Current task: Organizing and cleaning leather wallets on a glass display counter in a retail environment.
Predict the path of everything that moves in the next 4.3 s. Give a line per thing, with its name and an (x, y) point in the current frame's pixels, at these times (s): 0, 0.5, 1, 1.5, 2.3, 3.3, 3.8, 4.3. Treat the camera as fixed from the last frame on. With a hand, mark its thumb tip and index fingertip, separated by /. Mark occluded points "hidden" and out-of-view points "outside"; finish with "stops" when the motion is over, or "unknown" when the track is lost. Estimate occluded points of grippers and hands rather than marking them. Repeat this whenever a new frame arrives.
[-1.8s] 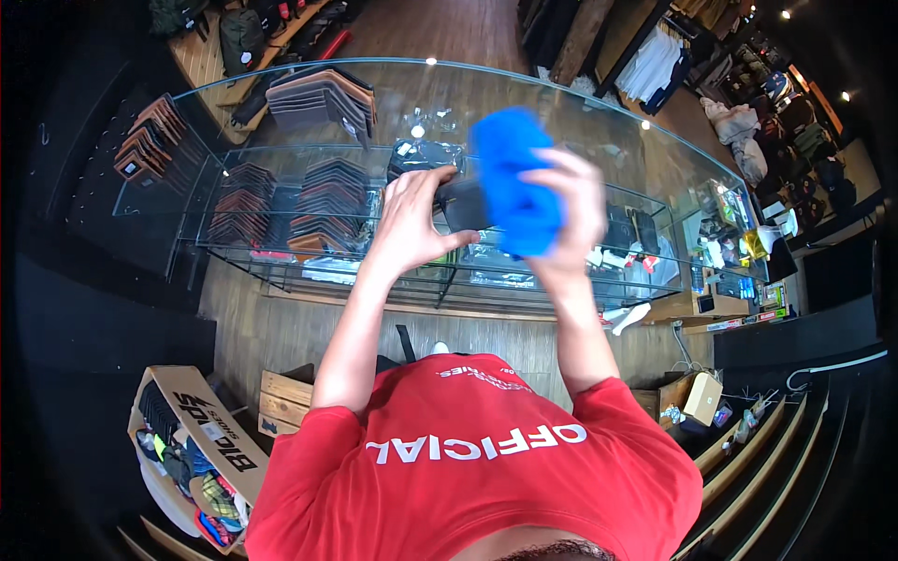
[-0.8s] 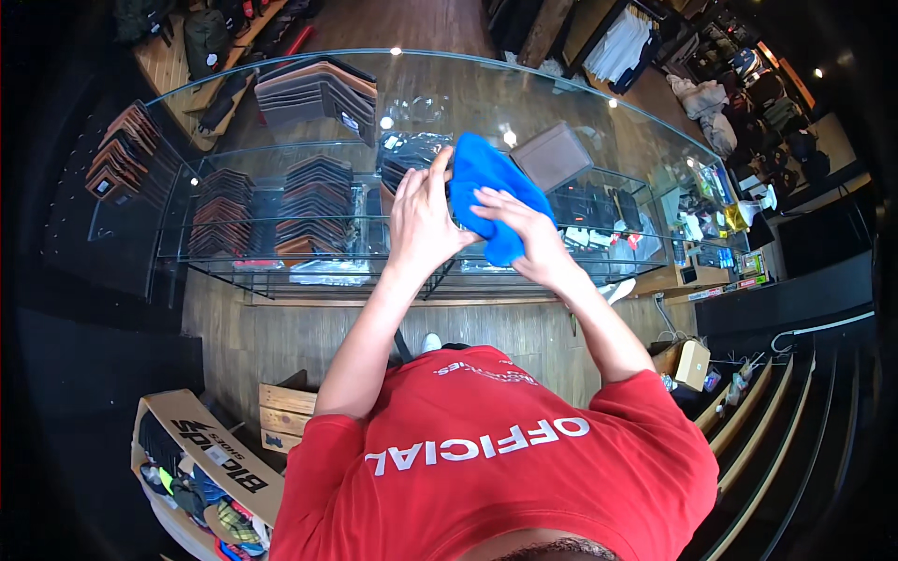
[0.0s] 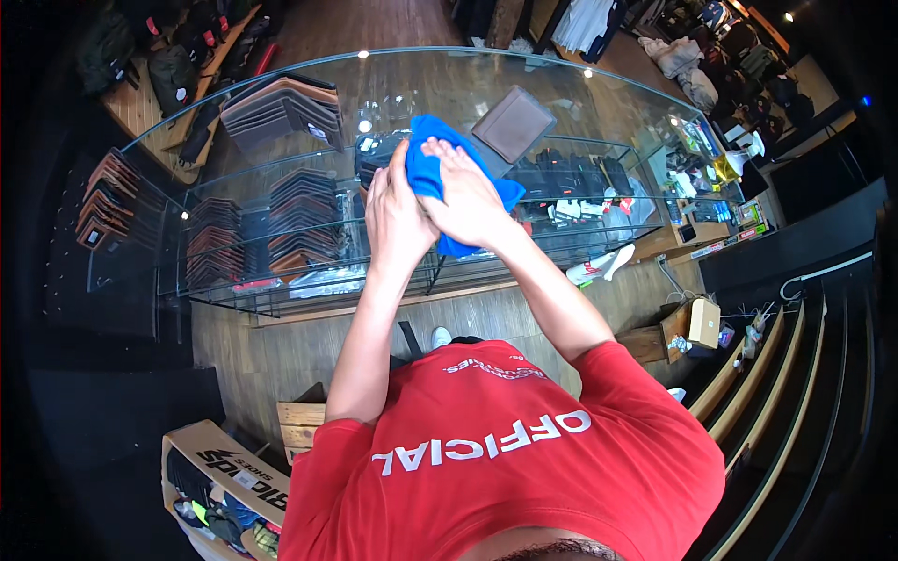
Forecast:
blue cleaning cloth: (452, 180) (457, 181) (470, 183) (550, 209) (489, 157) (526, 163) (477, 143) (474, 122)
dark gray leather wallet: hidden hidden (438, 183) (468, 174) hidden (528, 163) stops
brown leather wallet: (514, 123) (514, 123) (514, 123) (514, 123) hidden (503, 98) (467, 85) (453, 87)
left hand: (434, 194)/(403, 143) (453, 208)/(407, 141) (454, 211)/(412, 145) (446, 210)/(421, 158) (457, 173)/(448, 146) (469, 107)/(461, 99) (425, 93)/(443, 99) (405, 95)/(433, 91)
right hand: (420, 194)/(429, 145) (447, 213)/(442, 165) (476, 211)/(473, 161) (586, 180)/(566, 174) (476, 157)/(476, 120) (548, 143)/(537, 132) (439, 132)/(436, 114) (492, 121)/(488, 100)

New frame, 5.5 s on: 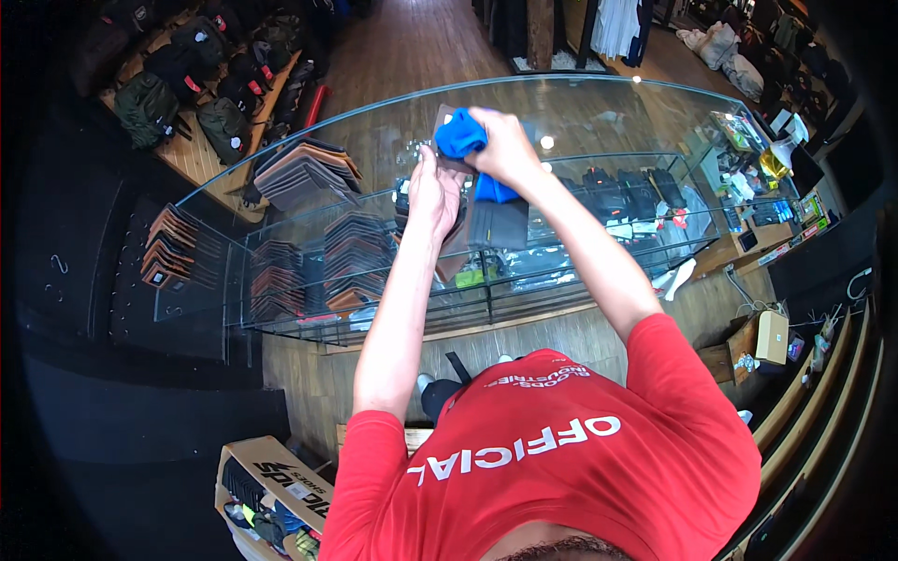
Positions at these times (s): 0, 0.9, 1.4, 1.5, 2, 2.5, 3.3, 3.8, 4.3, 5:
blue cleaning cloth: (470, 147) (445, 144) (496, 148) (502, 132) (544, 141) (503, 158) (619, 137) (616, 143) (627, 148) (484, 207)
brown leather wallet: (449, 147) (450, 148) (451, 149) (458, 141) (465, 146) (458, 147) (484, 159) (520, 171) (528, 177) hidden
left hand: (419, 145)/(448, 135) (427, 148)/(448, 139) (449, 152)/(456, 141) (480, 165)/(465, 143) (489, 182)/(473, 161) (487, 184)/(475, 164) (488, 189)/(484, 143) (513, 183)/(495, 120) (517, 199)/(526, 130) (508, 246)/(469, 202)
right hand: (467, 150)/(466, 125) (449, 166)/(437, 142) (523, 165)/(499, 152) (527, 148)/(502, 131) (555, 169)/(548, 159) (517, 172)/(493, 160) (617, 138)/(615, 128) (623, 137)/(621, 126) (639, 139)/(635, 128) (527, 233)/(495, 207)

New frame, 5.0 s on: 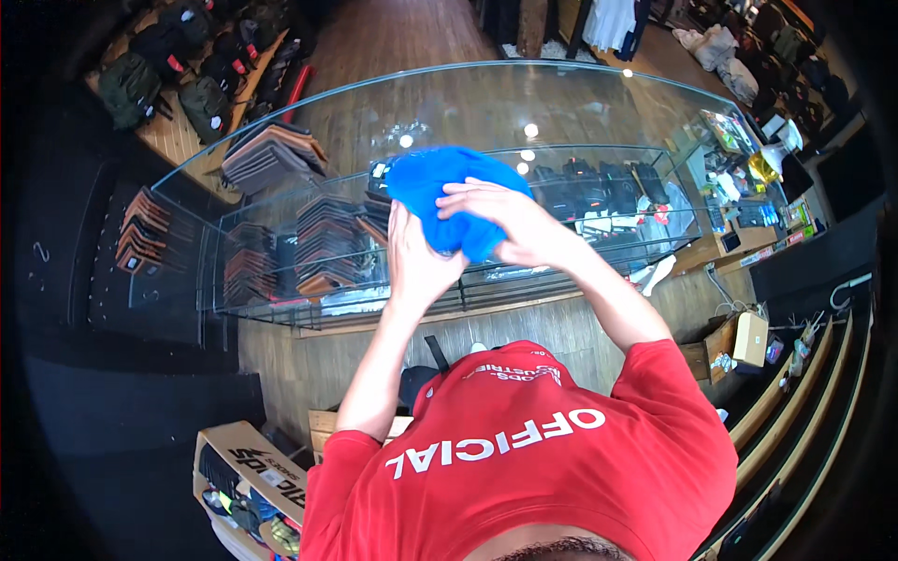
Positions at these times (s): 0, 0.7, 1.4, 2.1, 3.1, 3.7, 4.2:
blue cleaning cloth: (452, 196) (445, 150) (488, 179) (461, 137) (476, 248) (491, 181) (396, 266)
dark gray leather wallet: (454, 204) (434, 207) (438, 219) (465, 202) (421, 181) (416, 218) (251, 212)
left hand: (477, 238)/(437, 190) (482, 225)/(394, 175) (473, 231)/(416, 180) (480, 240)/(430, 173) (408, 165)/(418, 164) (390, 200)/(429, 168) (260, 205)/(241, 183)
right hand: (496, 225)/(463, 197) (471, 175)/(445, 156) (506, 211)/(500, 197) (477, 137)/(467, 124) (479, 279)/(470, 249) (476, 191)/(493, 161) (396, 255)/(413, 223)

